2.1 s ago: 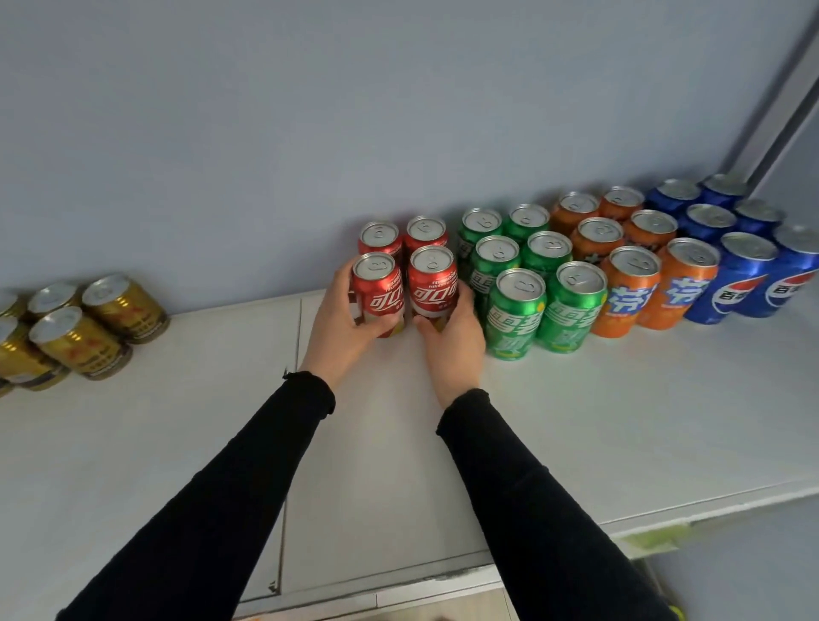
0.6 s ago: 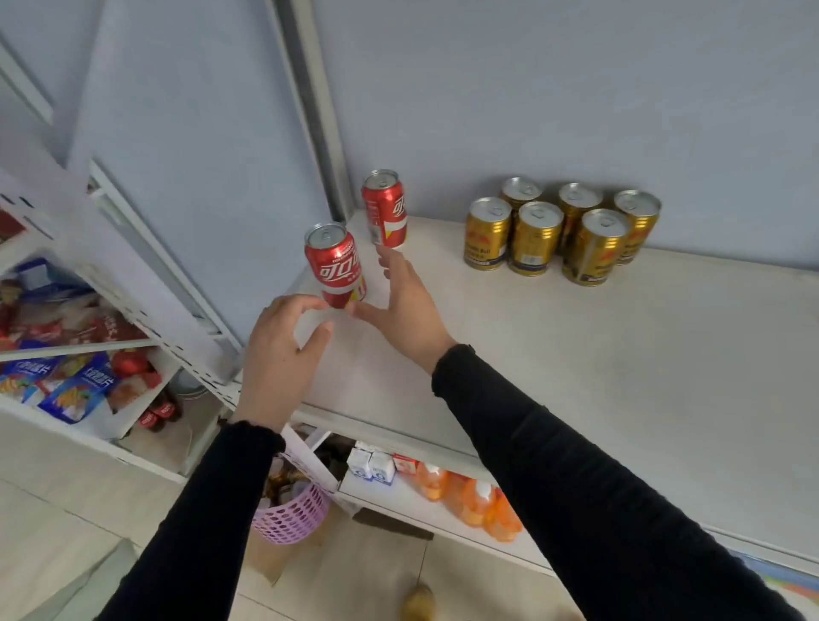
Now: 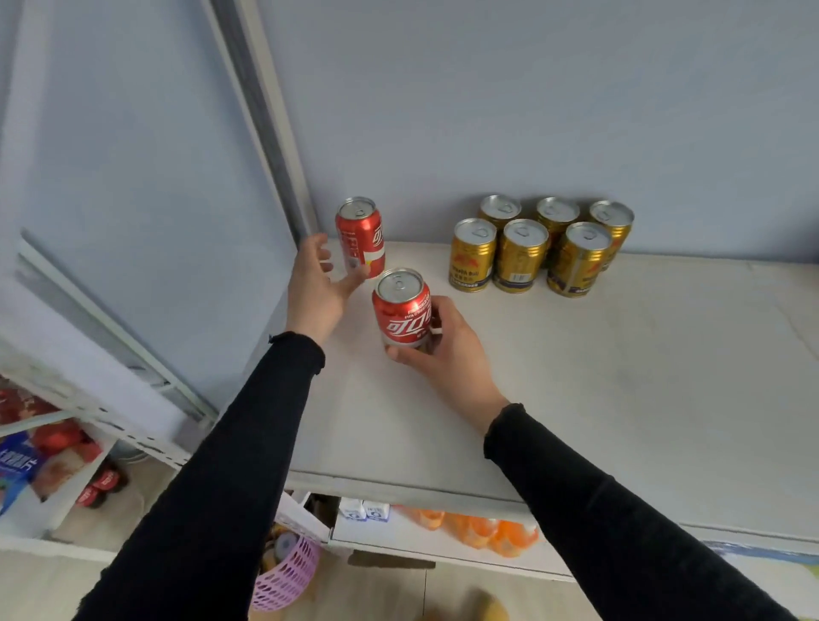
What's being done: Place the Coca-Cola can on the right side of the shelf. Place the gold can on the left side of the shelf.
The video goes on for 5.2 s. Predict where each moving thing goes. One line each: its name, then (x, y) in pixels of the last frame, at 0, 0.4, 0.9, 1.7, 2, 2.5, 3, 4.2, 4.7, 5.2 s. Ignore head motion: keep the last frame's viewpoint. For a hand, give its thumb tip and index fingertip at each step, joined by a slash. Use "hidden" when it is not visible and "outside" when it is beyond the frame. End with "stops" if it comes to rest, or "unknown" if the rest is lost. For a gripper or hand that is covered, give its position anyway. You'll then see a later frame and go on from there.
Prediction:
red Coca-Cola can: (403, 311) (517, 318) outside outside outside outside stops
red Coca-Cola can: (361, 237) (374, 232) (720, 309) outside outside outside stops
gold can: (578, 259) (578, 259) (578, 259) (578, 259) (578, 259) (578, 259) (578, 259) (766, 264) (781, 254) (782, 249)
gold can: (607, 230) (607, 230) (607, 230) (607, 230) (607, 230) (607, 230) (607, 230) outside outside outside
left hand: (372, 268)/(333, 241) (410, 244)/(361, 213) (758, 336)/(712, 266) outside outside outside (627, 277)/(605, 227) (784, 282)/(775, 229) (796, 277)/(789, 217) (629, 282)/(622, 232)
right hand: (387, 348)/(414, 303) (488, 347)/(524, 311) (786, 363)/outside outside outside outside (639, 268)/(651, 242) outside (813, 278)/outside (662, 280)/(674, 241)

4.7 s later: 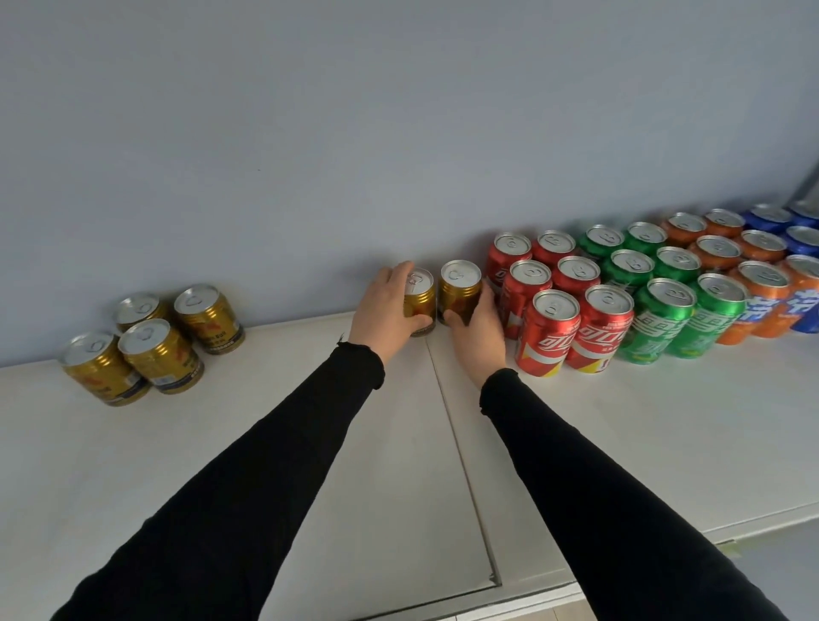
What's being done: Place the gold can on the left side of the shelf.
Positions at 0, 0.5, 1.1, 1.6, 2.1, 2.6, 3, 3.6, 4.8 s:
gold can: (161, 356) (161, 356) (167, 354) (287, 369) (430, 339) (424, 321) stops
gold can: (209, 319) (209, 319) (207, 314) (360, 350) (479, 334) (474, 315) stops
gold can: (104, 369) (104, 369) (104, 369) (104, 369) (104, 369) (104, 369) (104, 369) (107, 380) (455, 372)
gold can: (141, 312) (141, 312) (141, 312) (141, 312) (141, 312) (141, 312) (141, 312) (150, 322) (511, 364)
left hand: (428, 319)/(412, 267) (249, 369)/(224, 323) (188, 357)/(122, 338) (297, 387)/(284, 333) (434, 350)/(431, 297) (414, 357)/(404, 296) (205, 384)/(190, 348) (118, 388)/(78, 339) (479, 386)/(447, 335)
right hand: (449, 314)/(479, 279) (284, 358)/(291, 317) (196, 340)/(228, 304) (352, 373)/(373, 330) (469, 356)/(503, 315) (459, 365)/(501, 317) (257, 377)/(260, 336) (141, 348)/(178, 312) (491, 389)/(519, 347)

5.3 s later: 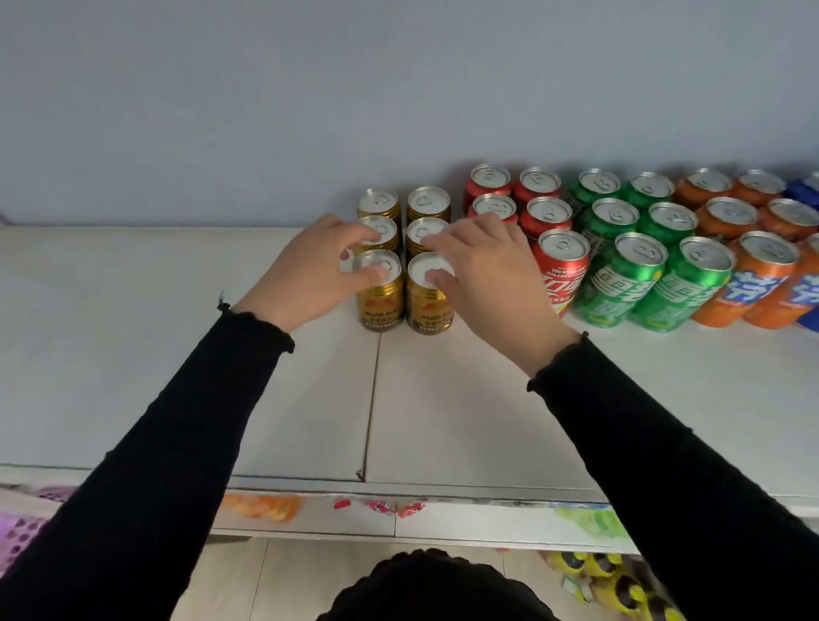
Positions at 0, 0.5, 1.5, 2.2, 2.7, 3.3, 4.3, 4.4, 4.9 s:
red Coca-Cola can: (561, 269) (561, 269) (561, 269) (561, 269) (561, 269) (551, 285) stops
red Coca-Cola can: (494, 273) (494, 273) (494, 273) (494, 273) (494, 273) (492, 291) (495, 301) stops
red Coca-Cola can: (493, 209) (493, 209) (493, 209) (493, 209) (493, 209) (493, 209) (487, 225) stops
left hand: (388, 268)/(380, 233) (392, 283)/(384, 249) (399, 194)/(374, 172) (399, 201)/(377, 176) (509, 249)/(514, 205) (521, 278)/(512, 245) (508, 223)/(492, 211) (506, 187)/(487, 179) (501, 193)/(481, 180)
right hand: (435, 269)/(430, 236) (411, 283)/(415, 247) (432, 189)/(442, 186) (426, 187)/(432, 176) (550, 232)/(548, 209) (558, 276)/(535, 234) (548, 218)/(539, 194) (561, 181)/(553, 168) (528, 186)/(543, 170)

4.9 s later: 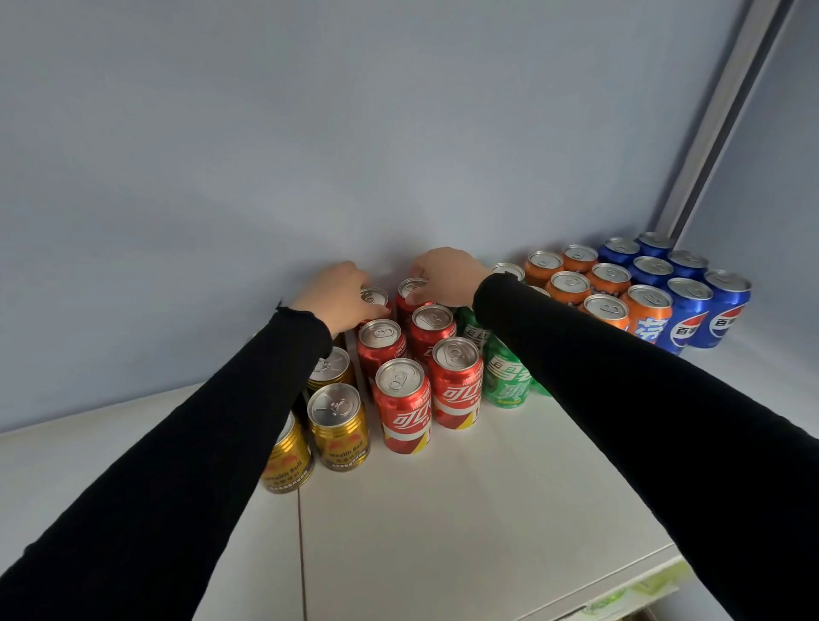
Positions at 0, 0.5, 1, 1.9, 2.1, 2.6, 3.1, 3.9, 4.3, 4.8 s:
green Sprite can: (505, 376) (505, 376) (568, 358) (579, 367) stops
green Sprite can: (556, 385) (556, 385) (639, 344) (590, 355) stops
orange Fanta can: (604, 311) (604, 311) (604, 311) (604, 311) (604, 311) (604, 311) (604, 311) (605, 339) (611, 345) (605, 351)
orange Fanta can: (646, 314) (646, 314) (646, 314) (646, 314) (646, 314) (646, 314) (646, 314) (645, 326) (657, 331) (651, 334)
left hand: (387, 308)/(366, 298) (427, 281)/(407, 261) (549, 345)/(529, 324) (507, 313)/(480, 294) (503, 318)/(481, 295) (483, 274)/(453, 256) (485, 284)/(455, 262) (626, 324)/(605, 307) (645, 319)/(614, 303) (591, 293)/(568, 269)
right hand: (409, 297)/(418, 278) (475, 266)/(471, 253) (575, 342)/(560, 324) (530, 309)/(523, 293) (533, 310)/(513, 290) (514, 267)/(509, 253) (512, 275)/(500, 260) (645, 314)/(625, 296) (666, 318)/(638, 299) (615, 286)/(598, 271)

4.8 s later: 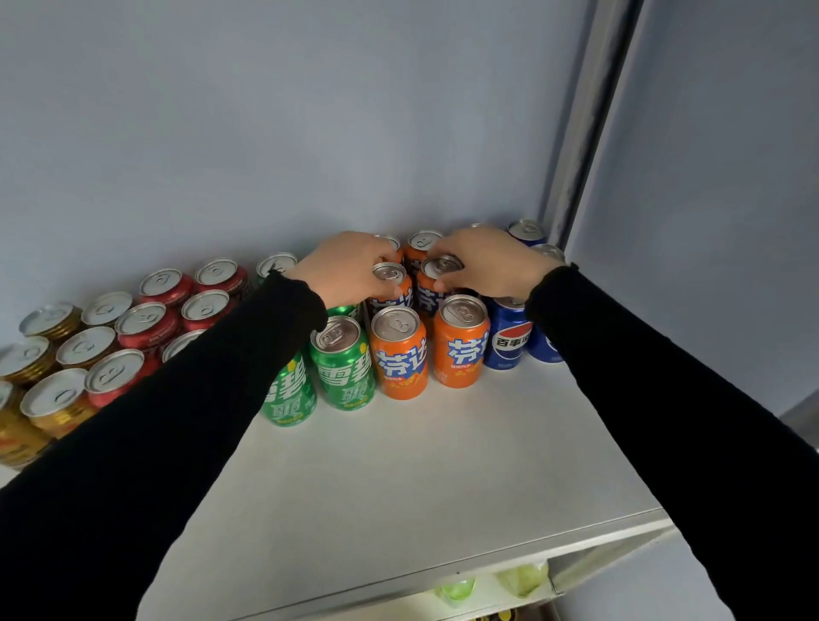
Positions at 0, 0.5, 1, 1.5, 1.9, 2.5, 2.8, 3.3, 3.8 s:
blue Pepsi can: (544, 343) (544, 343) (544, 343) (544, 343) (573, 321) (576, 329) stops
left hand: (401, 289)/(394, 259) (393, 247)/(382, 228) (391, 258)/(380, 246) (469, 257)/(465, 223) (531, 313)/(514, 295) (542, 293)/(534, 261) (505, 268)/(490, 248) (511, 279)/(496, 255) (493, 238)/(477, 228)
right hand: (435, 283)/(431, 264) (438, 244)/(434, 226) (424, 251)/(424, 237) (513, 244)/(503, 220) (557, 306)/(552, 267) (567, 305)/(566, 264) (536, 261)/(543, 238) (533, 274)/(549, 259) (518, 244)/(525, 223)

